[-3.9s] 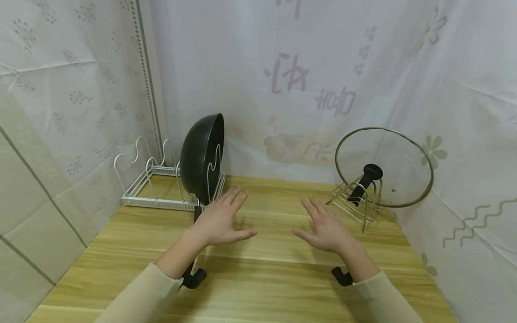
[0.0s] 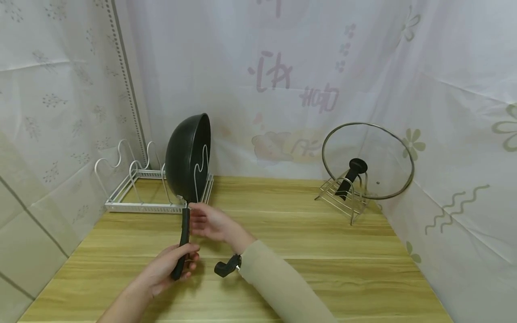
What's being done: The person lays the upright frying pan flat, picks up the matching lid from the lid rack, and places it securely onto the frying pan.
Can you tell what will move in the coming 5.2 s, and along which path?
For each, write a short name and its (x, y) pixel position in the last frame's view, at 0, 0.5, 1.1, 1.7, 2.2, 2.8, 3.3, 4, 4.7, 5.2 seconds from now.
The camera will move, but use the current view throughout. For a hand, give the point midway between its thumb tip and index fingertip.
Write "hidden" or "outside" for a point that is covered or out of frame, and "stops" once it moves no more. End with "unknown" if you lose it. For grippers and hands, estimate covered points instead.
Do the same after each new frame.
black frying pan: (187, 161) (187, 161) (188, 161) (188, 161) (188, 161) (188, 161) (189, 159) (189, 153) (187, 145) (183, 136)
right hand: (180, 210) (169, 208) (165, 208) (171, 208) (170, 210) (170, 211) (171, 211) (171, 207) (169, 204) (166, 200)

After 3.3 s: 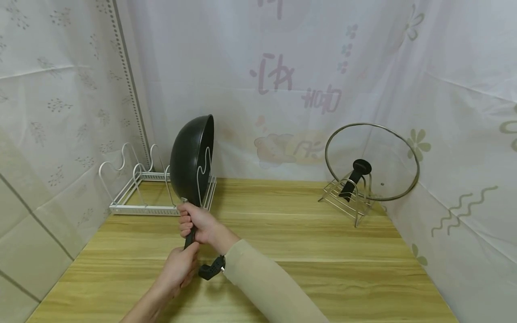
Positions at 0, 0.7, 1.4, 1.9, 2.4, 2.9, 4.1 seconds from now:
black frying pan: (191, 161) (191, 156) (189, 148) (185, 139) (184, 129) (186, 123) (215, 121)
left hand: (187, 256) (187, 255) (186, 253) (184, 250) (183, 246) (186, 246) (202, 247)
right hand: (173, 213) (173, 209) (171, 207) (169, 203) (167, 199) (169, 198) (191, 193)

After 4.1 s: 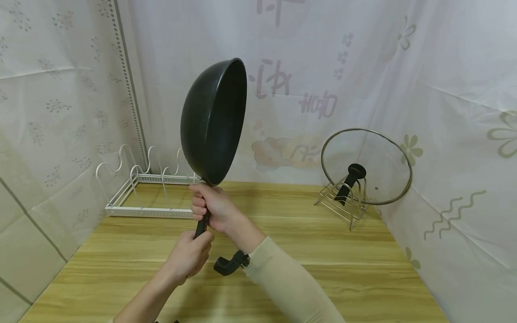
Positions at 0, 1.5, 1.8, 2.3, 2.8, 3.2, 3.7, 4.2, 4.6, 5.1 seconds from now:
black frying pan: (213, 124) (255, 143) (262, 148) (264, 154) (268, 160) (268, 165) (270, 172) (271, 176) (271, 180) (271, 183)
left hand: (199, 248) (212, 244) (213, 242) (218, 241) (221, 240) (224, 243) (228, 244) (235, 247) (238, 251) (242, 255)
right hand: (189, 194) (222, 194) (226, 193) (232, 193) (238, 196) (239, 200) (242, 203) (246, 207) (247, 211) (248, 214)

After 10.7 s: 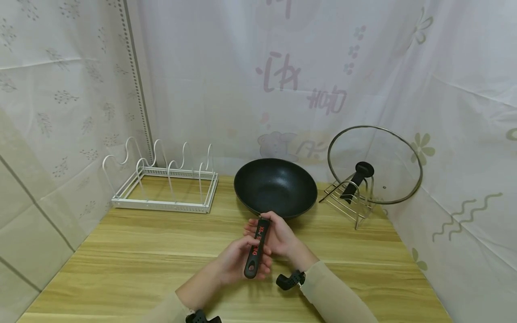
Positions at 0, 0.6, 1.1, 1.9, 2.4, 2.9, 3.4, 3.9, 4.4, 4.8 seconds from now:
left hand: (258, 249) (239, 243) (228, 232) (239, 235) (255, 239) (257, 241) (256, 240) (255, 240) (254, 239) (250, 238)
right hand: (249, 219) (261, 229) (278, 233) (310, 207) (313, 193) stops

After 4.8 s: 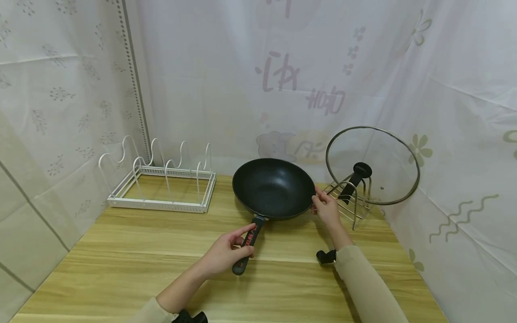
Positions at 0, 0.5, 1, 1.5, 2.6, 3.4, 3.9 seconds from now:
left hand: (248, 238) (244, 236) (239, 235) (234, 232) (225, 227) (220, 223) (215, 221)
right hand: (309, 192) (309, 193) (308, 194) (307, 197) (307, 200) stops

